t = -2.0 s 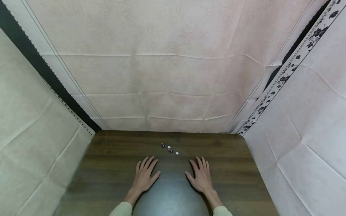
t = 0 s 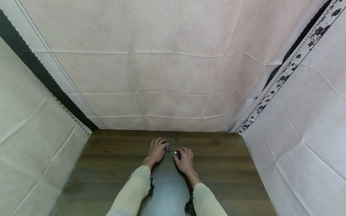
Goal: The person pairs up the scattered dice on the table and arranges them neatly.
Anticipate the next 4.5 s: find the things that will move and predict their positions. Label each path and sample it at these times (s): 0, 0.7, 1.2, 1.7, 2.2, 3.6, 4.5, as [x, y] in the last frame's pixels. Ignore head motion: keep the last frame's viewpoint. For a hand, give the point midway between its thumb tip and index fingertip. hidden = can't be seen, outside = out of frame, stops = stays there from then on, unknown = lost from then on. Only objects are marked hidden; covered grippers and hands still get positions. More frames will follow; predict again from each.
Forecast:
white die: [168, 147] [165, 149] [164, 150] [164, 150] [163, 151] [161, 159] [162, 170]
white die: [175, 152] [175, 153] [176, 153] [178, 154] [179, 158] [174, 176] [174, 178]
left hand: [167, 147] [164, 149] [164, 151] [163, 151] [163, 152] [161, 160] [162, 171]
right hand: [174, 153] [173, 153] [174, 153] [176, 155] [177, 159] [172, 178] [172, 179]

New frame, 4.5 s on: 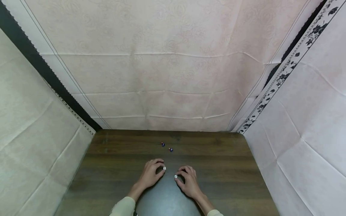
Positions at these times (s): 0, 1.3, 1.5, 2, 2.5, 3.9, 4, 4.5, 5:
white die: [164, 169] [172, 176] stops
left hand: [164, 170] [172, 177] stops
right hand: [174, 177] [174, 177] [174, 178] [174, 177] [173, 177] [178, 159] [177, 157] [173, 152] [170, 150]

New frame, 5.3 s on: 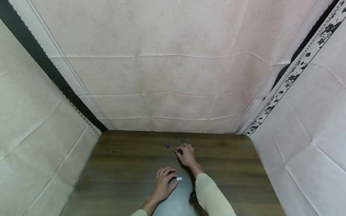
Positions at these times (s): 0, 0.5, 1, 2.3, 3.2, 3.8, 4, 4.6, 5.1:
dark blue die: [176, 151] [177, 154] [182, 160] [180, 172] stops
left hand: [178, 180] [178, 180] [178, 180] [178, 180] [178, 180] [177, 178] [174, 175] [167, 157] [166, 147]
right hand: [175, 152] [176, 153] [180, 161] [179, 172] stops

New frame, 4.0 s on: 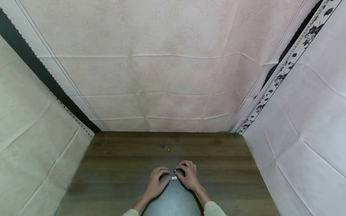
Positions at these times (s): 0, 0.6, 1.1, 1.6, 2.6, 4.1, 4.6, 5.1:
dark blue die: [163, 146] [163, 146] [163, 146] [163, 146] [163, 150] [172, 171] stops
left hand: [169, 175] [162, 157] [161, 147] [162, 146] [162, 151] [171, 172] stops

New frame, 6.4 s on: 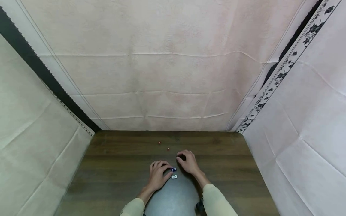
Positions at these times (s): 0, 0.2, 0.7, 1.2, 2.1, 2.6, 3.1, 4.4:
tiny orange-red die: [169, 149] [169, 149] [169, 149] [168, 149] [171, 150] [175, 157] [175, 162] [174, 163]
right hand: [175, 156] [173, 154] [168, 150] [167, 149] [170, 150] [173, 157] [174, 162] [173, 164]

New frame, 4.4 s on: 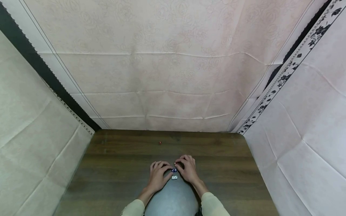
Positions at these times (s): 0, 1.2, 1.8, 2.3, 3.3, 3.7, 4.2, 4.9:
tiny red die: [160, 143] [160, 143] [160, 143] [160, 143] [160, 143] [161, 142] [161, 145] [167, 155]
left hand: [172, 171] [171, 171] [164, 164] [160, 152] [159, 144] [159, 143] [160, 146] [166, 157]

